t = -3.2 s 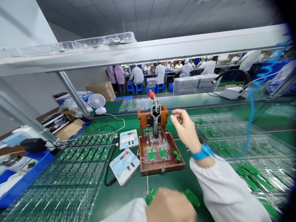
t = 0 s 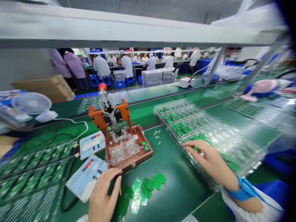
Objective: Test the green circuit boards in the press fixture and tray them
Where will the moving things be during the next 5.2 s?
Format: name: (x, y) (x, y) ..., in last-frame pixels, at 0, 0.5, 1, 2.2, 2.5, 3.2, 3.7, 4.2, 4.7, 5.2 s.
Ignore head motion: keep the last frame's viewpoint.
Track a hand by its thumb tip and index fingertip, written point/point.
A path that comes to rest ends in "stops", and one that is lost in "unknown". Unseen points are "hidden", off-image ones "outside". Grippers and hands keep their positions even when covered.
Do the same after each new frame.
red-handled press lever: (102, 88) (102, 88) (102, 88) (102, 88) (102, 88) (102, 88) (102, 88) (96, 82) (107, 131) (113, 130)
green circuit board: (121, 207) (122, 208) (121, 210) (115, 158) (119, 156) stops
green circuit board: (161, 179) (161, 180) (157, 174) (131, 152) (131, 152) (130, 152) (123, 153) stops
left hand: (118, 180)/(120, 174) outside/(123, 210) outside/(123, 214) (116, 161)/(116, 157) (120, 159)/(120, 156) (119, 159)/(121, 157) (125, 171)/(127, 170) (141, 182)/(144, 174) (142, 180)/(145, 174) (143, 179)/(145, 174)
right hand: (187, 148)/(183, 145) (169, 187)/(157, 176) (160, 180)/(155, 173) (132, 156)/(130, 152) (132, 156)/(130, 152) (132, 156)/(130, 152) (139, 127)/(136, 128) (84, 66)/(89, 81) (112, 134)/(92, 127) (117, 146)/(105, 138)

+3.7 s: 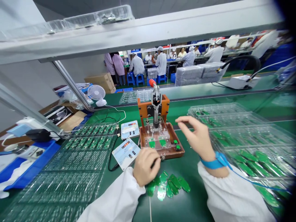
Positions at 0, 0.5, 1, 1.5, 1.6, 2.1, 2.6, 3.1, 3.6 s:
red-handled press lever: (152, 83) (152, 76) (163, 117) (160, 118) stops
left hand: (158, 158)/(160, 158) (170, 174)/(173, 168) (170, 172)/(174, 169) (172, 173)/(173, 169) (172, 174)/(174, 169) (171, 172)/(173, 169) (135, 141)/(135, 135) (136, 155)/(134, 134) (129, 156)/(129, 133)
right hand: (178, 123)/(174, 122) (148, 62)/(145, 75) (163, 121)/(153, 111) (158, 133)/(156, 123) (160, 134)/(157, 122) stops

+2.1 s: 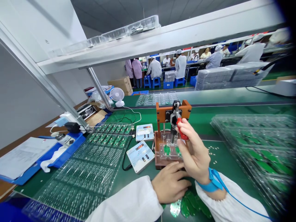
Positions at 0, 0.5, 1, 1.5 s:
left hand: (188, 187)/(191, 184) (149, 145)/(150, 138) (149, 159)/(148, 137) (143, 159)/(144, 136)

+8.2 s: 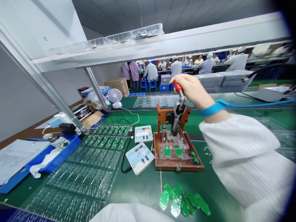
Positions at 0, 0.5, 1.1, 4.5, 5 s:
right hand: (175, 78)/(169, 85) (195, 113)/(193, 110) (179, 149)/(176, 146) (269, 146)/(275, 148) (218, 199)/(218, 214)

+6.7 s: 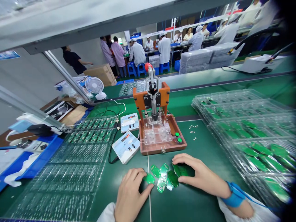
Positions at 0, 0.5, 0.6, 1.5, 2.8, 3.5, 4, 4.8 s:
red-handled press lever: (148, 67) (148, 67) (148, 67) (148, 67) (148, 67) (152, 97) (155, 109) (155, 110)
green circuit board: (149, 179) (151, 178) (150, 178) (152, 137) (149, 137) stops
green circuit board: (177, 170) (179, 163) (180, 163) (182, 157) (160, 135) stops
left hand: (150, 183)/(148, 179) (151, 185)/(152, 181) (149, 185)/(151, 181) (150, 140)/(152, 139) (171, 170)/(175, 161) (171, 168)/(173, 163) (172, 168)/(173, 164) (134, 147)/(132, 125)
right hand: (177, 179)/(172, 165) (179, 171)/(177, 164) (180, 171)/(178, 163) (182, 165)/(180, 159) (174, 96)/(173, 89) (152, 102)/(141, 92) (155, 126)/(149, 117) (152, 130)/(150, 116)

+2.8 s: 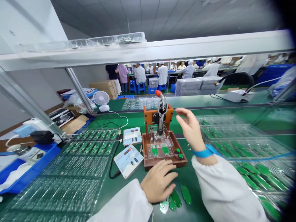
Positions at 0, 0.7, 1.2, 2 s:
red-handled press lever: (158, 93) (171, 117) (166, 125) (165, 125)
left hand: (175, 185)/(178, 176) (174, 184)/(176, 179) (175, 184)/(176, 180) (136, 161)/(135, 139)
right hand: (178, 116)/(177, 110) (170, 120)/(164, 113) (164, 139)/(163, 131) (162, 142)/(165, 129)

